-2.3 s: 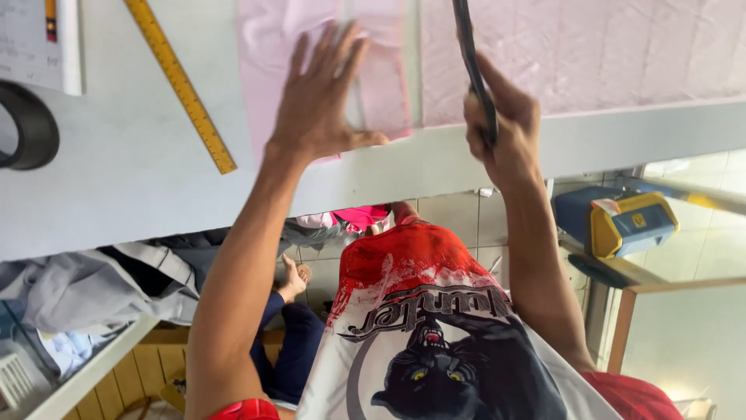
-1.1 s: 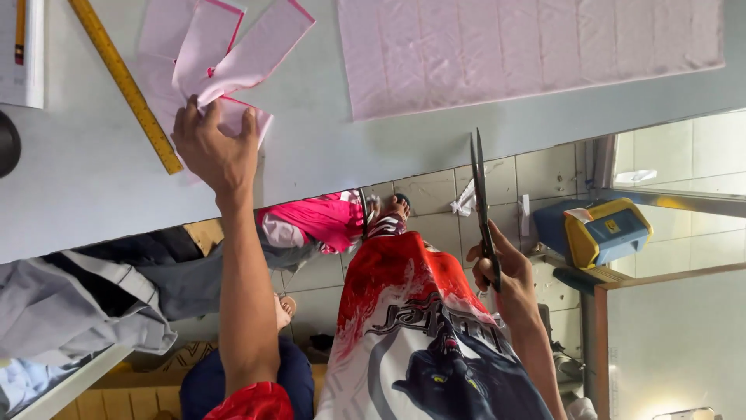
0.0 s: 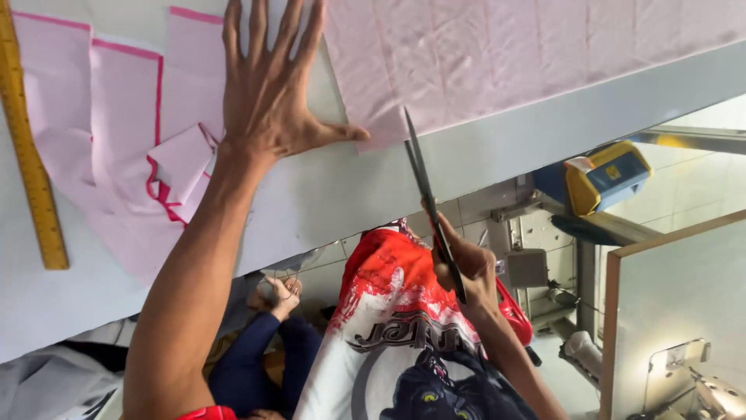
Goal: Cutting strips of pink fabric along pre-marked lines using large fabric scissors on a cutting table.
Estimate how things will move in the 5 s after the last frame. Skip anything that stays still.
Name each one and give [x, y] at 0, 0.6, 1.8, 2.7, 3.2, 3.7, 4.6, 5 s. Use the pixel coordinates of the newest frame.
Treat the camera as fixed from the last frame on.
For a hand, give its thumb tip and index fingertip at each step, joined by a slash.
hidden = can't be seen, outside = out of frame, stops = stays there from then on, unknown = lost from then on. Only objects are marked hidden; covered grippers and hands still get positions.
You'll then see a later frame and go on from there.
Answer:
large black fabric scissors: [428, 201] [419, 186] [417, 179] [411, 146] [408, 139] [401, 108] [392, 64] [385, 50]
right hand: [443, 270]/[438, 216] [428, 255]/[428, 201] [421, 247]/[430, 199] [419, 215]/[425, 168] [415, 209]/[423, 164] [406, 176]/[415, 131] [404, 124]/[402, 91] [396, 119]/[401, 74]

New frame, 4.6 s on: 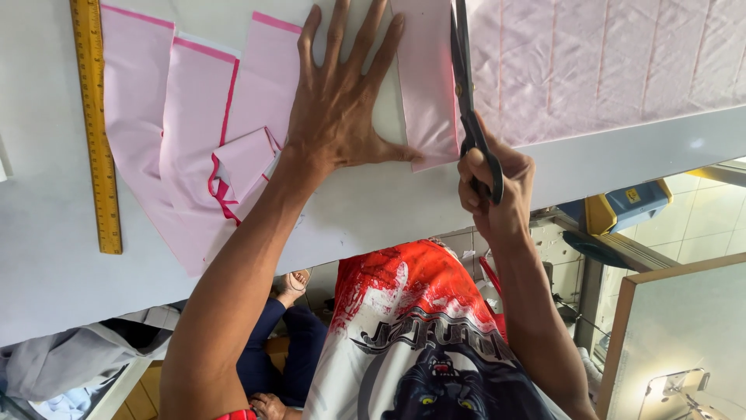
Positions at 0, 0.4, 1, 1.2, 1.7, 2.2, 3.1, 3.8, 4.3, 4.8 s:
large black fabric scissors: [464, 91] [457, 76] [458, 53] [462, 44] [460, 40] [467, 24] [474, 34] [479, 57] [520, 237] [509, 221]
pink fabric strip: [428, 76] [427, 75] [432, 79] [433, 74] [431, 78] [432, 75] [435, 76] [413, 69] [305, 48] [301, 57]
left hand: [433, 163]/[399, 17] [438, 163]/[400, 17] [425, 154]/[398, 20] [421, 158]/[396, 17] [424, 160]/[399, 18] [418, 161]/[396, 17] [420, 162]/[398, 16] [428, 121]/[386, 38] [391, 111]/[409, 83] [474, 153]/[456, 54]
right hand: [471, 152]/[466, 115] [460, 144]/[467, 99] [458, 117]/[463, 68] [472, 91]/[464, 107] [456, 75]/[459, 32] [466, 23]/[473, 68] [453, 16]/[457, 38] [468, 91]/[479, 30] [528, 307]/[528, 257] [518, 287]/[511, 235]

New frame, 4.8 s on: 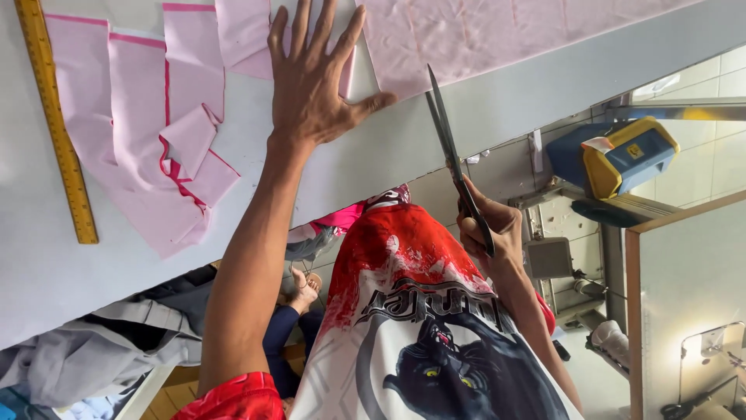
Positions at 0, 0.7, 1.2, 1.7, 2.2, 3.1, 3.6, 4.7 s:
large black fabric scissors: [453, 163] [450, 147] [449, 147] [448, 131] [446, 126] [439, 75] [434, 70] outside
left hand: [399, 97]/[364, 5] [403, 93]/[362, 9] [402, 91]/[359, 14] [407, 92]/[362, 7] [404, 90]/outside [403, 87]/outside [404, 84]/outside [395, 62]/outside
right hand: [468, 225]/[463, 180] [457, 208]/[460, 165] [454, 210]/[462, 167] [457, 190]/[459, 151] [455, 186]/[457, 148] [446, 137]/[451, 101] [440, 131]/[446, 94] [428, 41]/[431, 16]

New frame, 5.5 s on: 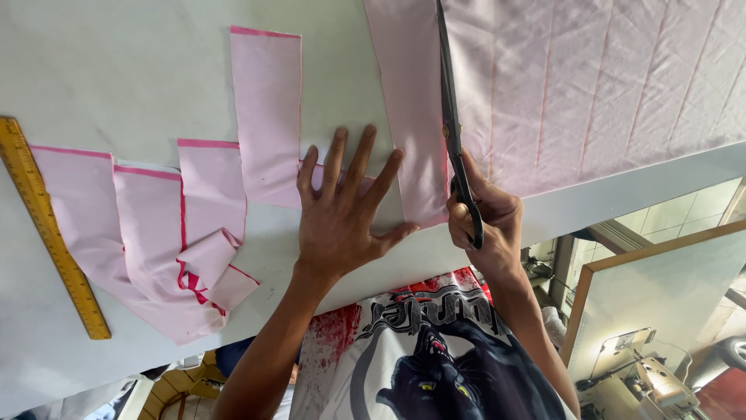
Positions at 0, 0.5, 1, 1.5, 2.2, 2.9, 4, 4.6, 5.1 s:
large black fabric scissors: [451, 131] [456, 104] [454, 88] [449, 78] [447, 57] [451, 107] [660, 296] [730, 238] [585, 258]
large pink fabric sheet with marked lines: [600, 79] [600, 79] [600, 79] [600, 79] [600, 79] [600, 79] [592, 32] outside [615, 102]
pink fabric strip: [414, 111] [417, 104] [417, 102] [416, 102] [420, 99] [378, 94] [262, 215] stops
left hand: [423, 222]/[400, 151] [423, 224]/[399, 151] [423, 221]/[399, 152] [420, 224]/[398, 154] [418, 229]/[399, 154] [367, 206]/[365, 205] outside outside [498, 156]/[469, 61]
right hand: [454, 210]/[463, 154] [465, 182]/[466, 125] [466, 168]/[461, 110] [450, 158]/[462, 105] [445, 136]/[458, 82] [451, 185]/[467, 129] [639, 353]/[641, 302] [714, 297]/[714, 244] [600, 320]/[590, 271]

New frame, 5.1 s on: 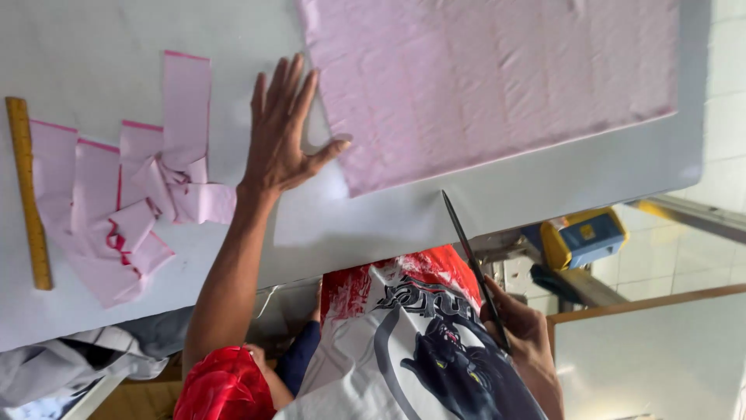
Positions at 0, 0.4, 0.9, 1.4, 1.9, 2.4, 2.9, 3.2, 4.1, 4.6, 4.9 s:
large black fabric scissors: [473, 264] [408, 252] [402, 228] [402, 231] [402, 221] [400, 217] [390, 195] [393, 183] [380, 147] [374, 121] [373, 120]
left hand: [347, 142]/[315, 68] [356, 184]/[325, 91] [366, 190]/[329, 91] [371, 192]/[329, 91] [368, 189]/[327, 89] [372, 191]/[327, 89] [371, 188]/[326, 88] [365, 185]/[327, 87] [354, 179]/[326, 86] [363, 179]/[327, 85] [361, 182]/[326, 86]
right hand: [482, 324]/[484, 280] [417, 311]/[420, 265] [405, 287]/[414, 240] [400, 285]/[413, 243] [402, 277]/[412, 235] [396, 271]/[412, 232] [386, 251]/[402, 211] [390, 243]/[402, 200] [377, 205]/[393, 166] [374, 180]/[386, 141] [373, 179]/[386, 138]

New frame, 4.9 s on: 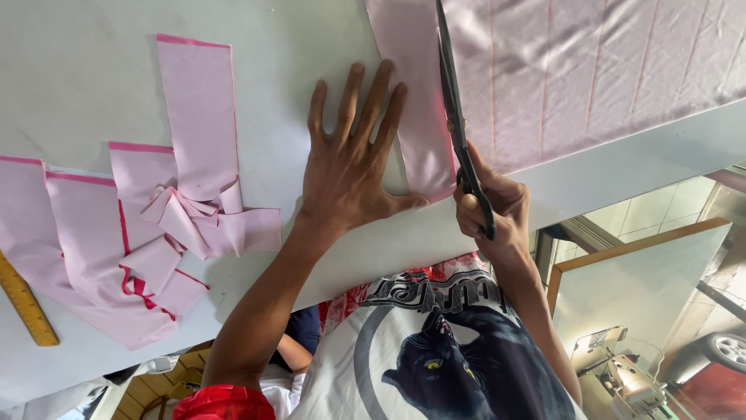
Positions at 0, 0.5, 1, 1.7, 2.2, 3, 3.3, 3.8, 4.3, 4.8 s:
large black fabric scissors: [457, 125] [448, 96] [448, 60] [448, 31] [443, 20] [432, 17] [471, 189] [502, 255] [501, 221] [494, 219]
pink fabric strip: [417, 91] [416, 85] [415, 80] [414, 75] [408, 69] [390, 68] [232, 195] [200, 180] stops
left hand: [441, 201]/[401, 86] [434, 197]/[402, 88] [426, 205]/[401, 86] [424, 205]/[398, 88] [423, 206]/[399, 89] [395, 155]/[383, 128] [250, 203]/[240, 195] [467, 172]/[446, 87] [480, 194]/[448, 83] [472, 185]/[448, 82]
right hand: [463, 202]/[469, 146] [452, 174]/[462, 118] [451, 140]/[457, 84] [460, 106]/[454, 55] [452, 102]/[453, 43] [431, 108]/[443, 49] [471, 256]/[480, 205] [513, 319]/[507, 272] [512, 285]/[505, 235] [497, 279]/[502, 232]

